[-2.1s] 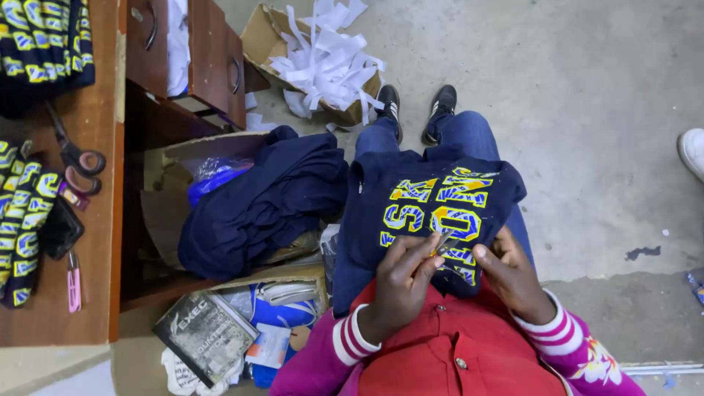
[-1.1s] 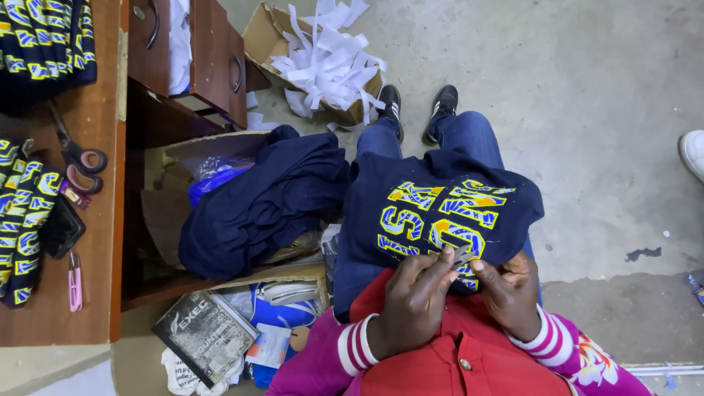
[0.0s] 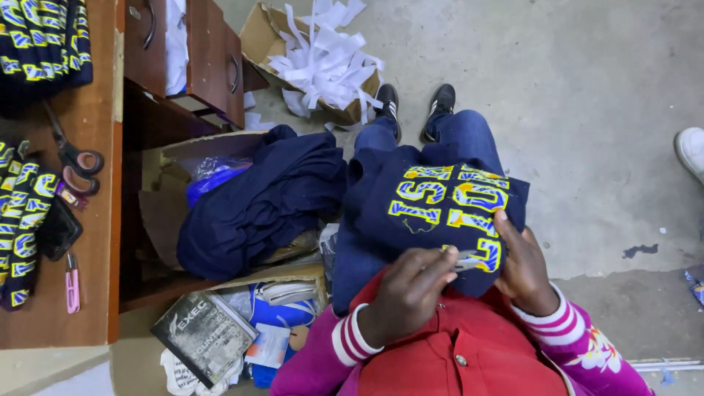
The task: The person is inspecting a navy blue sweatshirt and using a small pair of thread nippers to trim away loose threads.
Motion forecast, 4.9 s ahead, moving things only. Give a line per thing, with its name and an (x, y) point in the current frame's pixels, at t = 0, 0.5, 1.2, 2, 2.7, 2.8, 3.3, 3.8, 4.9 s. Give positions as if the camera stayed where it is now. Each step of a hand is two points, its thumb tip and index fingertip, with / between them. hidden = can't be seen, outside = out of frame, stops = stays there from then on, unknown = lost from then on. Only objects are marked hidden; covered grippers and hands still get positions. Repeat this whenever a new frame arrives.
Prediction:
navy sweatshirt with yellow ISK LIONS lettering: (440, 209) (435, 211) (438, 219) (444, 221) (432, 227) (435, 200) (442, 237) (442, 209) (439, 177)
small metal thread nippers: (464, 262) (442, 247) (424, 263) (425, 260) (385, 198) (412, 254) hidden hidden (457, 183)
left hand: (450, 271)/(454, 251) (435, 257)/(440, 237) (412, 273)/(416, 256) (403, 271)/(420, 258) (392, 204)/(408, 187) (399, 209)/(415, 189) (445, 178)/(450, 143) (432, 160)/(439, 136) (436, 190)/(450, 174)
right hand: (474, 265)/(502, 215) (495, 246)/(456, 216) (484, 270)/(464, 226) (482, 286)/(473, 238) (463, 297)/(441, 273) (457, 279)/(444, 261) (469, 302)/(441, 288) (482, 252)/(454, 270) (478, 178)/(469, 171)

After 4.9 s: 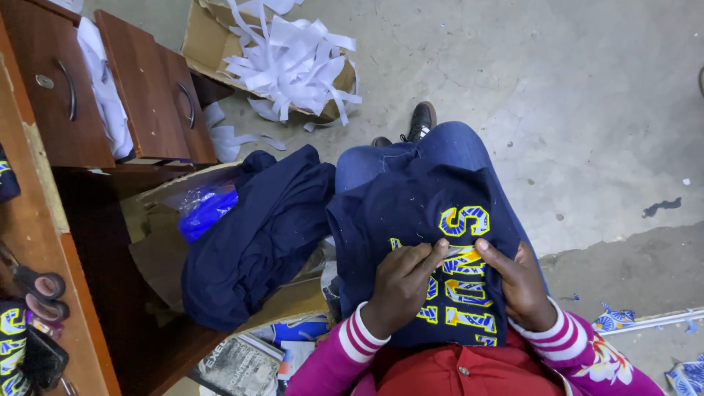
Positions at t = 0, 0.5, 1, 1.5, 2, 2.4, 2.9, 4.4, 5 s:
navy sweatshirt with yellow ISK LIONS lettering: (431, 236) (426, 239) (423, 259) (424, 272) (426, 275) (428, 271) (428, 271) (426, 262) (425, 268)
small metal thread nippers: (453, 251) (455, 260) (432, 289) (435, 302) (437, 307) (430, 300) (429, 299) (437, 302) (440, 304)
left hand: (429, 259)/(443, 243) (439, 276)/(438, 250) (426, 298)/(419, 276) (428, 312)/(421, 299) (425, 313)/(427, 308) (423, 307)/(414, 297) (418, 305)/(418, 300) (420, 307)/(426, 300) (431, 308)/(427, 302)
right hand: (477, 242)/(465, 222) (478, 262)/(465, 227) (476, 265)/(456, 236) (476, 294)/(467, 258) (480, 298)/(469, 265) (492, 278)/(468, 251) (491, 281)/(469, 253) (500, 282)/(490, 263) (488, 314)/(527, 270)

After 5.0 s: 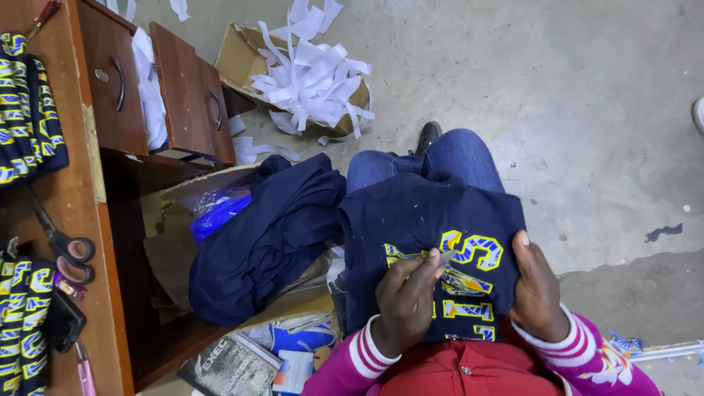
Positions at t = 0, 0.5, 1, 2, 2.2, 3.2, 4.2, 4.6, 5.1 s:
navy sweatshirt with yellow ISK LIONS lettering: (431, 238) (434, 239) (426, 240) (436, 241) (439, 243) (441, 246) stops
small metal thread nippers: (444, 259) (465, 264) (451, 341) (419, 247) (421, 256) (426, 262) (430, 267) (430, 273) (425, 268)
left hand: (436, 266)/(433, 253) (452, 275)/(455, 259) (453, 343)/(489, 362) (416, 265)/(411, 235) (413, 265)/(415, 246) (414, 271)/(419, 253) (417, 276)/(420, 255) (403, 276)/(426, 263) (413, 281)/(411, 258)
right hand: (489, 281)/(524, 234) (505, 229)/(468, 227) (468, 239)/(452, 233) (487, 253)/(472, 231) (491, 255)/(472, 237) (497, 263)/(479, 240) (500, 269)/(481, 243) (503, 272)/(482, 245) (511, 275)/(476, 245)

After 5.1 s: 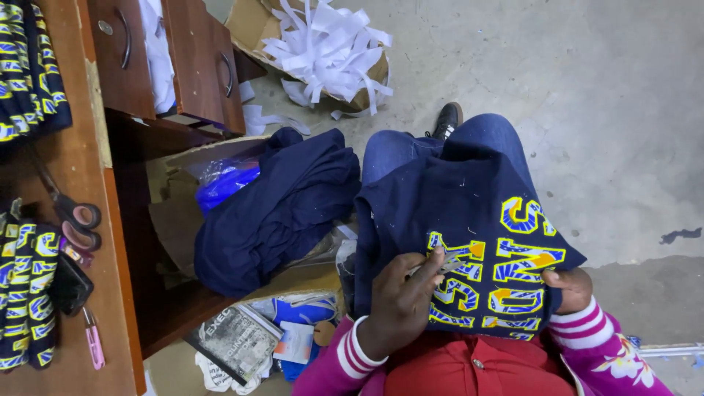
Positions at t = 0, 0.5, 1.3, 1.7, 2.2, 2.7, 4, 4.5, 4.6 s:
small metal thread nippers: (451, 262) (449, 262) (449, 273) (440, 273) (451, 273) (458, 258) (459, 259) stops
left hand: (435, 274)/(438, 251) (433, 272)/(437, 249) (429, 279)/(441, 266) (432, 282)/(435, 257) (453, 280)/(457, 255) (448, 267)/(448, 248) (447, 267)/(448, 248) (455, 263)/(463, 246) (452, 262)/(462, 247)
right hand: (542, 276)/(502, 239) (542, 280)/(507, 243) (544, 266)/(504, 239) (507, 276)/(486, 234) (493, 255)/(462, 260) (489, 264)/(464, 258) (495, 297)/(492, 265) (485, 269)/(471, 240) (485, 268)/(473, 239)

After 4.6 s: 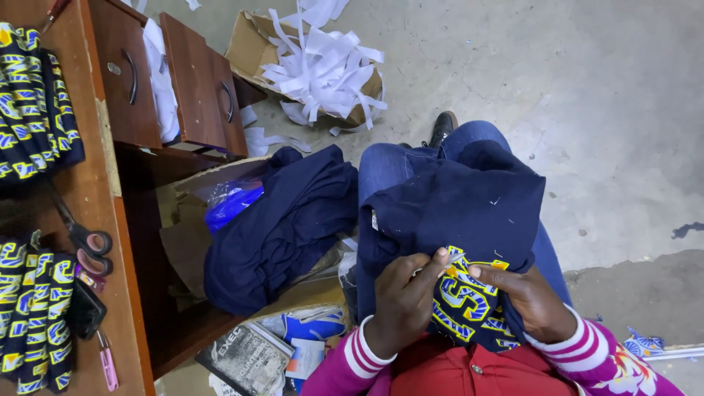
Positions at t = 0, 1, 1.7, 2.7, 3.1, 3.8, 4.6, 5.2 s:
left hand: (436, 267)/(442, 252) (450, 272)/(439, 252) (448, 276)/(441, 255) (418, 265)/(433, 251) (423, 270)/(429, 253) (426, 271)/(428, 255) (418, 274)/(432, 262) (428, 278)/(437, 261)
right hand: (469, 271)/(458, 244) (476, 282)/(474, 257) (476, 254)/(460, 238) (492, 283)/(479, 267) (495, 282)/(481, 267) (487, 250)/(467, 242) stops

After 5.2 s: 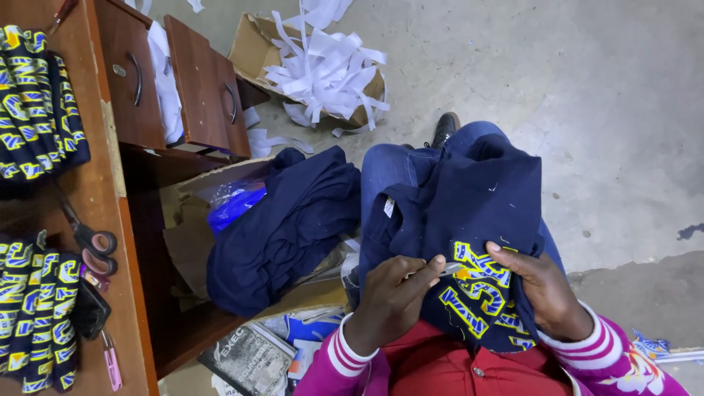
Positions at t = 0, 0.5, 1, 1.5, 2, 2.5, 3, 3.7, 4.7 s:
navy sweatshirt with yellow ISK LIONS lettering: (464, 238) (465, 239) (464, 239) (465, 237) (458, 234) (469, 221) (486, 214) (479, 209) (487, 225)
small metal thread nippers: (450, 268) (451, 268) (456, 272) (454, 263) (458, 275) (461, 286) (464, 295) hidden (468, 293)
left hand: (430, 277)/(439, 260) (431, 276)/(441, 261) (436, 277)/(448, 265) (431, 273)/(441, 254) (401, 191)/(392, 169) (419, 261)/(431, 250) (468, 288)/(478, 284) (460, 289)/(464, 293) (470, 290)/(475, 289)
right hand: (491, 247)/(469, 243) (489, 245)/(470, 234) (495, 276)/(483, 251) (488, 243)/(466, 237) (512, 227)/(500, 210) (473, 250)/(473, 255) (487, 202)/(473, 182) (461, 268)/(455, 270) (510, 241)/(492, 233)

